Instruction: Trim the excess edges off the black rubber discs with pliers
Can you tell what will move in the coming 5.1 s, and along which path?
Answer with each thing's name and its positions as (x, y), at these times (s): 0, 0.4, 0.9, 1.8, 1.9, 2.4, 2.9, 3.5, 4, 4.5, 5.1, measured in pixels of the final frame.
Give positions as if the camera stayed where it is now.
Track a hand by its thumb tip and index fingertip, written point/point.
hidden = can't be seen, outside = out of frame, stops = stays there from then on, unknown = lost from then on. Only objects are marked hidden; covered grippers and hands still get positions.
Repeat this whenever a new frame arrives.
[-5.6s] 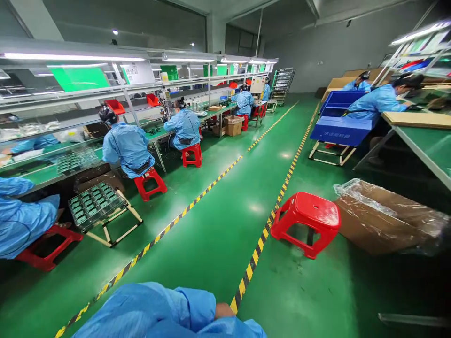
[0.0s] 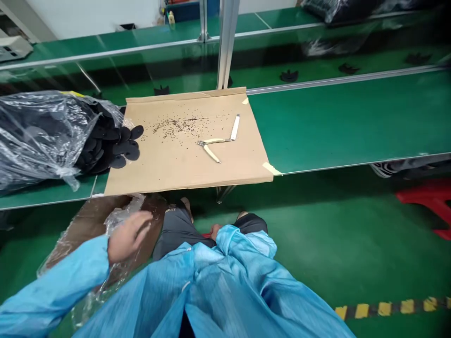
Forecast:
cream-handled cutting pliers: (210, 146) (210, 146) (210, 146) (210, 146) (210, 146) (208, 143) (204, 148) (205, 149) (206, 149) (198, 109) (200, 112)
curved black plastic piece: hidden hidden hidden hidden hidden hidden hidden hidden hidden (170, 110) (185, 125)
left hand: (150, 227)/(155, 217) (158, 191)/(173, 168) (158, 192)/(176, 172) (158, 192)/(170, 169) (158, 192)/(170, 169) (158, 195)/(171, 168) (109, 87)/(108, 87) unknown

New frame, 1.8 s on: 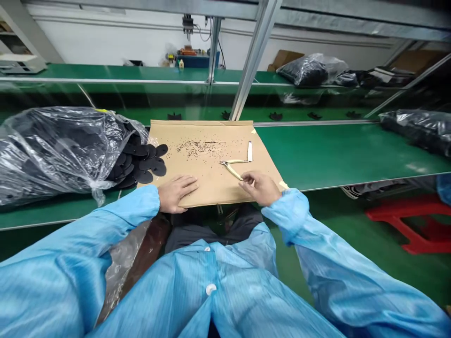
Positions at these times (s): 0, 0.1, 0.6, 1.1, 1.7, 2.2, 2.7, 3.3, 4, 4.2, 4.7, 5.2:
cream-handled cutting pliers: (232, 166) (232, 166) (228, 163) (227, 167) (228, 168) (228, 168) (232, 134) (225, 136) (217, 139) (215, 147) (211, 148) (212, 150)
curved black plastic piece: hidden hidden hidden hidden hidden hidden (201, 133) (211, 147) (202, 151) (197, 148) (194, 146) (193, 146)
left hand: (185, 209)/(198, 185) (185, 209)/(198, 185) (187, 212)/(199, 185) (141, 109)/(137, 109) unknown
right hand: (240, 183)/(241, 179) (239, 176)/(240, 169) (230, 167)/(233, 158) (232, 171)/(229, 160) unknown

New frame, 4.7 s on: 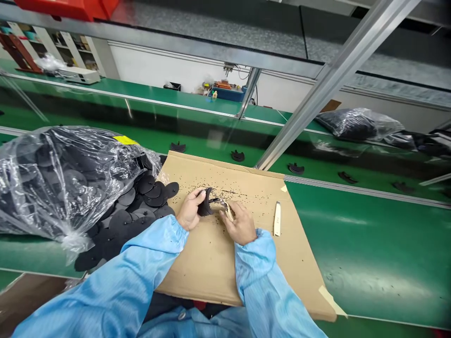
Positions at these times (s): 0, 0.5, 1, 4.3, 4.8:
cream-handled cutting pliers: (227, 208) (227, 211) (232, 210) (143, 216) (146, 215)
left hand: (208, 191)/(207, 189) (209, 192)/(206, 188) (218, 204)/(213, 191) unknown
right hand: (223, 211)/(223, 202) (224, 211)/(222, 206) (220, 211)/(220, 208) (142, 229)/(138, 217) (151, 217)/(150, 216)

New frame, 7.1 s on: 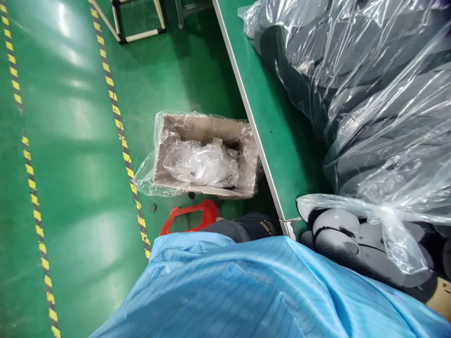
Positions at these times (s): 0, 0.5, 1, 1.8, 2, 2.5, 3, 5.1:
cream-handled cutting pliers: hidden hidden outside hidden hidden outside outside (304, 298)

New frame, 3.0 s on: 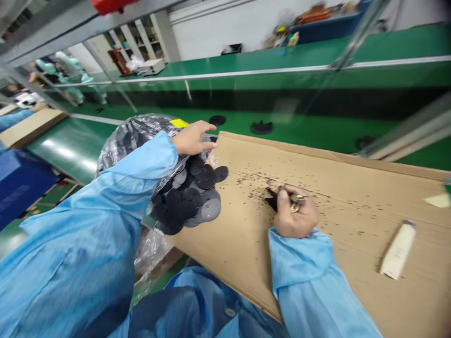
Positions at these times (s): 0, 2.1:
cream-handled cutting pliers: (296, 204) (170, 254)
left hand: (214, 145)/(214, 128) (173, 240)/(174, 238)
right hand: (281, 193)/(283, 187) (170, 250)/(164, 245)

